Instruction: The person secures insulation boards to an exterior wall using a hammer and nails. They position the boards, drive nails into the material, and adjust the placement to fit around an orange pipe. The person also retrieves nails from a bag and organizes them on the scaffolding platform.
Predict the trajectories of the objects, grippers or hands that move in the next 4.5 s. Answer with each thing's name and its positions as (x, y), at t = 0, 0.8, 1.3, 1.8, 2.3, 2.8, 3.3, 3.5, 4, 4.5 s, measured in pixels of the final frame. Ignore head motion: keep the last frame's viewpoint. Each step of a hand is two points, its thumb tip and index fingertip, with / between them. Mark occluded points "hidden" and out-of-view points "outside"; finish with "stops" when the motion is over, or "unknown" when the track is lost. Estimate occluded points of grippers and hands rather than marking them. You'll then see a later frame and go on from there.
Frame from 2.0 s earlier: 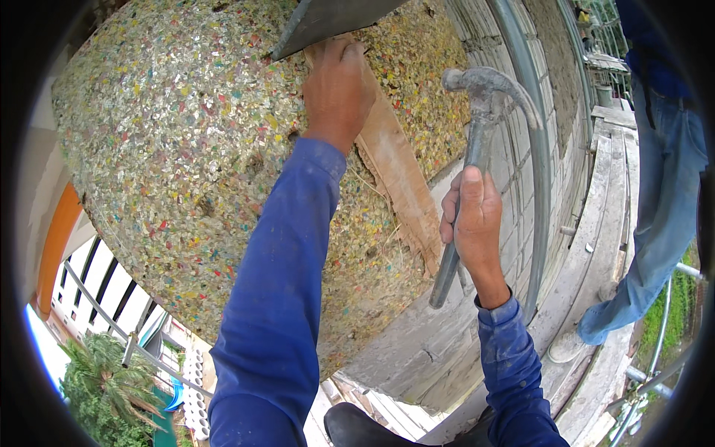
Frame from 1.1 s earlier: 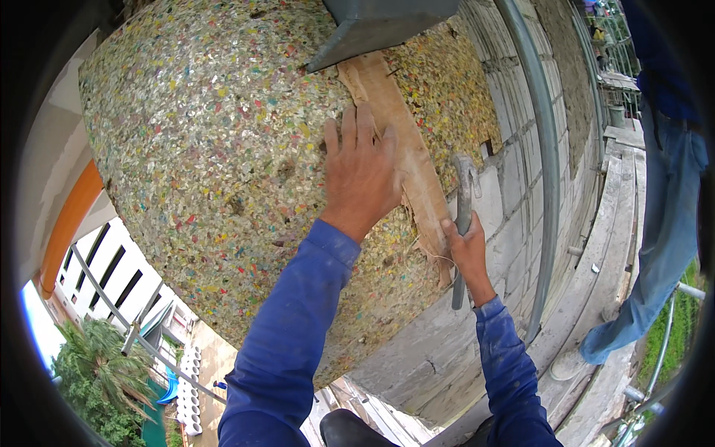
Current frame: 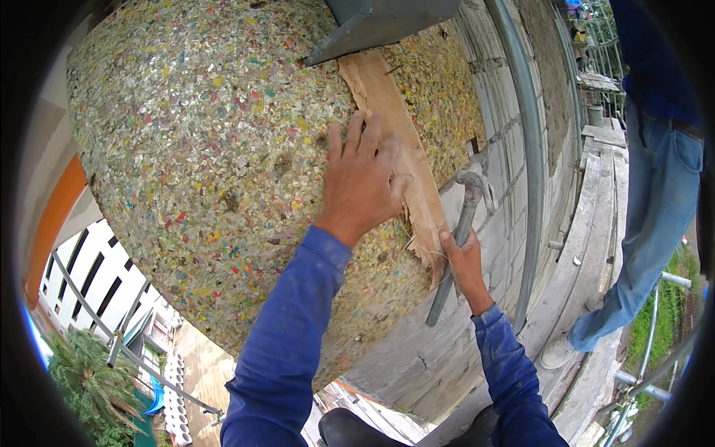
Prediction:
claw hammer: (463, 229) (530, 358) (513, 441) outside (417, 444) outside (330, 439) (325, 437) (333, 432) (334, 441)
thin plywood strip: (410, 163) (254, 356) (163, 446) outside outside outside (267, 421) (263, 434) (250, 440) (272, 429)
left hand: (397, 175)/(391, 129) (391, 277)/(398, 252) (241, 439)/(216, 429) unknown
right hand: (444, 232)/(451, 235) (501, 360)/(516, 355) (482, 423)/(490, 423) outside/(385, 439) outside/(399, 435) outside/(391, 444) (321, 444)/(330, 440) (319, 443)/(326, 442) (324, 431)/(328, 434) (327, 443)/(328, 438)

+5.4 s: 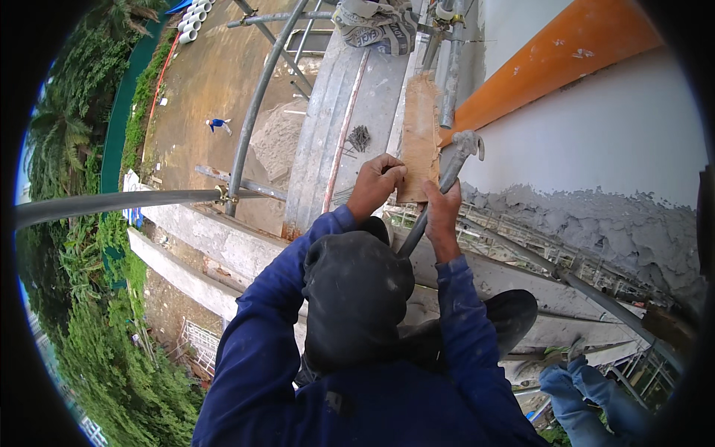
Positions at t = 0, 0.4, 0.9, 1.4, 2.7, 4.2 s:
claw hammer: (442, 188) (438, 183) (443, 183) (402, 190) (438, 224) (321, 156)
thin plywood strip: (420, 137) (404, 139) (398, 153) (336, 163) (230, 275) (230, 275)
left hand: (404, 171)/(405, 171) (401, 174)/(400, 169) (371, 119)/(371, 121) (341, 170)/(347, 171) (353, 171)/(361, 162) (329, 161)/(321, 162)
right hand: (427, 180)/(438, 173) (425, 176)/(436, 169) (428, 179)/(440, 165) (401, 190)/(407, 194) (424, 241)/(434, 232) (428, 254)/(432, 241)

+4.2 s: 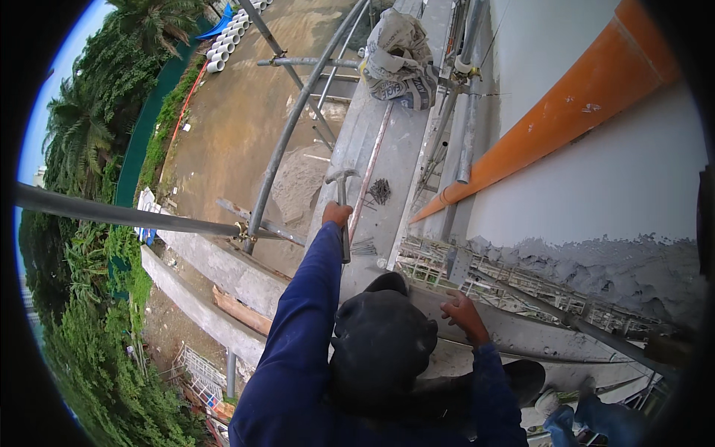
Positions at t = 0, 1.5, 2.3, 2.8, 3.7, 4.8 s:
claw hammer: (342, 207) (333, 224) stops
bunch of nails: (365, 246) (365, 246) (368, 253) (365, 240) (445, 247) (478, 285)
left hand: (349, 212)/(341, 212) (360, 257)/(361, 253) (358, 261)/(359, 256) (363, 252)/(361, 251) (429, 231)/(435, 222) (378, 205)/(390, 186)
right hand: (442, 305)/(446, 293) (454, 318)/(459, 311) (449, 318)/(454, 310) (442, 301)/(442, 295) (448, 232)/(427, 228) (489, 278)/(475, 291)

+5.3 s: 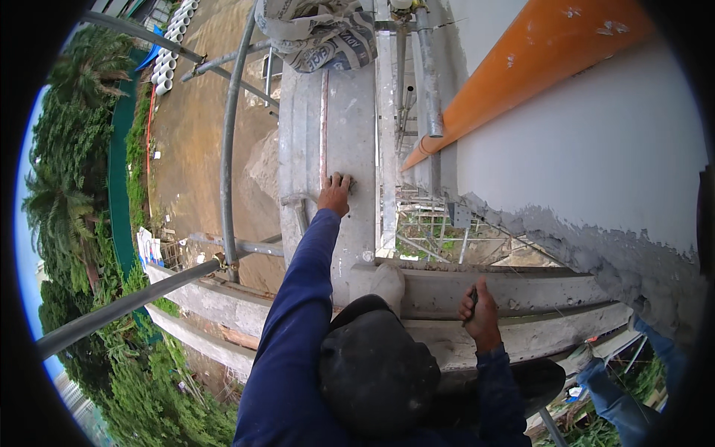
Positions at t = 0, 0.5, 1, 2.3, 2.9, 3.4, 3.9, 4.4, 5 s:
bunch of nails: (473, 302) (467, 296) (472, 299) (423, 261) (374, 231) (377, 234) (410, 253) (473, 303) (470, 300)
bunch of dark nails: (349, 182) (346, 192) (344, 194) (330, 211) (335, 213) (335, 213) (335, 213) (339, 203) (333, 202)
left hand: (340, 200)/(347, 176) (343, 208)/(341, 191) (339, 204)/(336, 198) (331, 215)/(327, 217) (365, 246)/(360, 236) (369, 255)/(367, 231) (343, 207)/(346, 201) (352, 216)/(355, 199) (355, 200)/(332, 200)
right hand: (485, 278)/(471, 294) (480, 271)/(465, 288) (483, 272)/(469, 289) (432, 237)/(422, 249) (390, 206)/(366, 220) (384, 204)/(370, 220) (413, 223)/(404, 238) (479, 280)/(466, 284) (474, 278)/(460, 283)

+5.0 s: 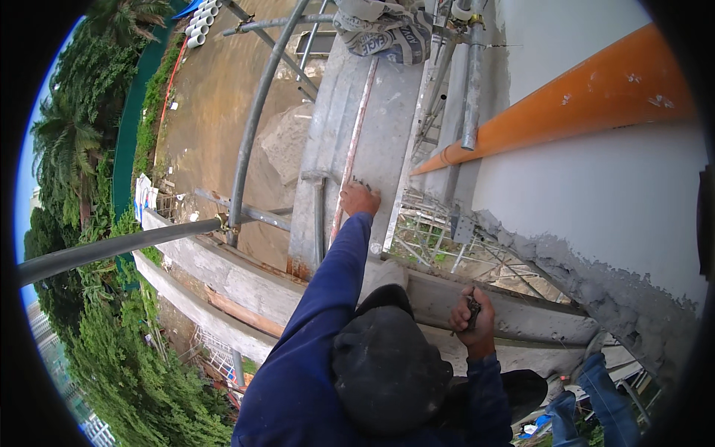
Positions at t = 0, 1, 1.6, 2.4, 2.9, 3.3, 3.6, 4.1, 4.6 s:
bunch of dark nails: (361, 187) (367, 190) (344, 201) (348, 209) (353, 204) (346, 207) (355, 214) (358, 218) (357, 195)
left hand: (374, 191)/(352, 185) (363, 199)/(362, 193) (344, 203)/(344, 200) (342, 201)/(347, 200) (352, 206)/(345, 206) (345, 210)/(341, 207) (349, 218)/(349, 216) (352, 223)/(352, 221) (357, 197)/(349, 199)

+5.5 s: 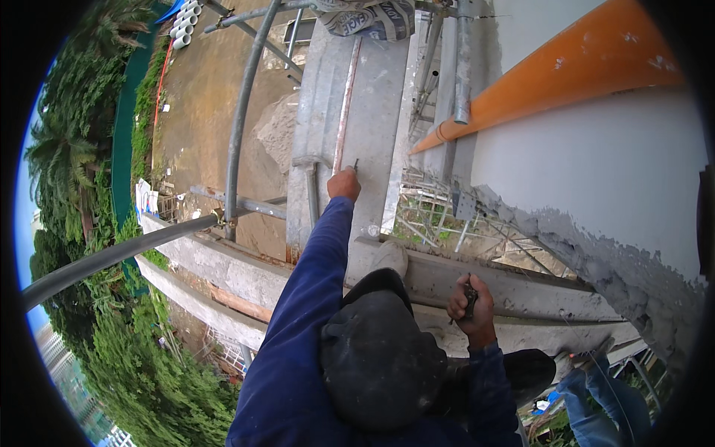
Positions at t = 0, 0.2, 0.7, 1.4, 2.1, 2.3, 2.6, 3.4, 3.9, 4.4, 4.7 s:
bunch of nails: (469, 301) (469, 300) (468, 300) (468, 300) (469, 301) (470, 302) (467, 301) (461, 290) (456, 285) (457, 293) (457, 293)
bunch of dark nails: (352, 170) (352, 172) (344, 174) (355, 167) (354, 166) (353, 167) (355, 167) (340, 191) (339, 194) (338, 187) (330, 185)
left hand: (351, 178)/(349, 177) (351, 183)/(348, 181) (348, 177)/(342, 177) (358, 173)/(352, 174) (355, 175)/(353, 173) (355, 177)/(352, 175) (357, 174)/(355, 175) (342, 185)/(343, 187) (340, 184)/(343, 183) (337, 176)/(338, 168) (325, 172)/(336, 171)
right hand: (477, 276)/(462, 281) (476, 277)/(461, 281) (475, 277)/(461, 282) (477, 276)/(462, 281) (477, 278)/(464, 282) (479, 278)/(464, 283) (475, 277)/(460, 282) (468, 264)/(454, 272) (461, 258)/(447, 266) (464, 268)/(449, 275) (463, 268)/(448, 275)

